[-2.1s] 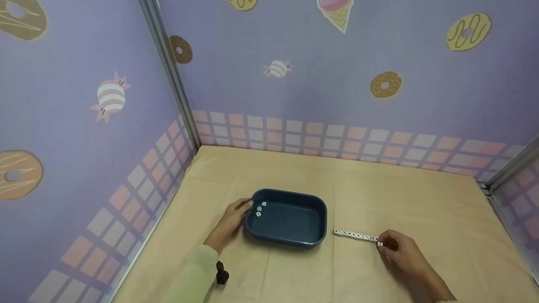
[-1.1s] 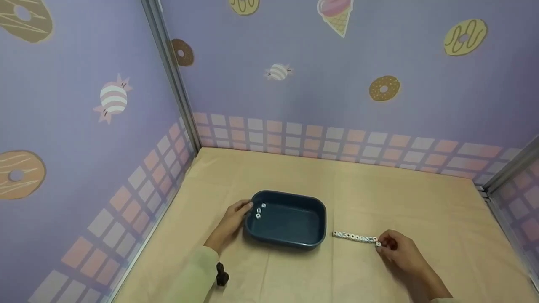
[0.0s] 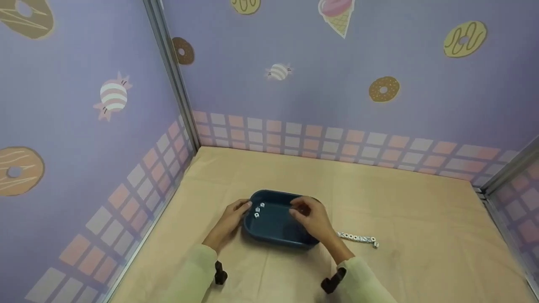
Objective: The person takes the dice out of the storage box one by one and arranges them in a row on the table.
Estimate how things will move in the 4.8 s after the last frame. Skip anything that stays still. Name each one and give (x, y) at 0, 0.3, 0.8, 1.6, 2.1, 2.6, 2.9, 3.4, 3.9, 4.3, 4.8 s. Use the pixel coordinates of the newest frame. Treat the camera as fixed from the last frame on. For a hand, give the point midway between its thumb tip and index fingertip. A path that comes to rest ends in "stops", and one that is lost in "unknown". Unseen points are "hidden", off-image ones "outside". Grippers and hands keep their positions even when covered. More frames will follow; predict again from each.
small white die: (262, 205) (262, 205) (262, 205) hidden hidden (271, 209) (310, 207) (374, 232) (377, 251) stops
right hand: (288, 203) (268, 196) (262, 204) (257, 208) (257, 211) (267, 205) (304, 204) (369, 229) (373, 248) (371, 251) (373, 242)

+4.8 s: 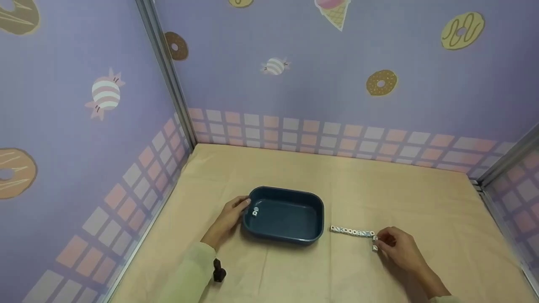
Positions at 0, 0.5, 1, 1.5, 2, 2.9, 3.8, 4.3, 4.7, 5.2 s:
small white die: (375, 247) (375, 247) (375, 247) (375, 247) (375, 247) (375, 247) (375, 247) (375, 247) (377, 248) (381, 235)

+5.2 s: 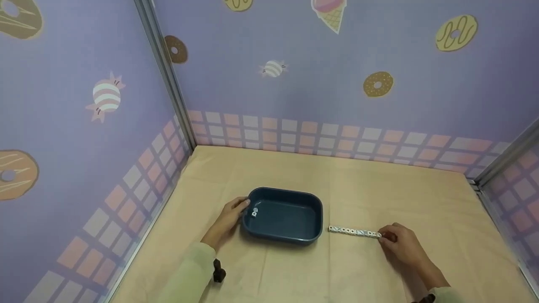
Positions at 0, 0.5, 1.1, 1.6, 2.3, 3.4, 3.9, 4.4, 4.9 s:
small white die: (255, 210) (255, 210) (255, 210) (255, 210) (255, 210) (312, 205) (383, 225) (385, 236) (384, 235)
right hand: (375, 233) (371, 231) (344, 215) (276, 203) (256, 206) (308, 203) (378, 222) (379, 234) (377, 233)

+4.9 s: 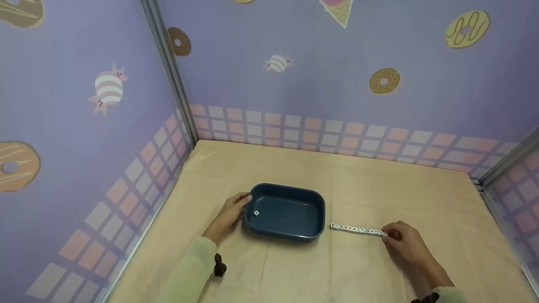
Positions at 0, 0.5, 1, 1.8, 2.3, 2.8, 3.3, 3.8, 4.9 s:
small white die: (257, 213) (257, 213) (257, 213) (257, 213) (256, 214) (290, 216) (365, 218) (396, 235) (390, 234)
right hand: (379, 231) (378, 231) (347, 216) (260, 204) (251, 210) (284, 213) (358, 215) (388, 232) (382, 231)

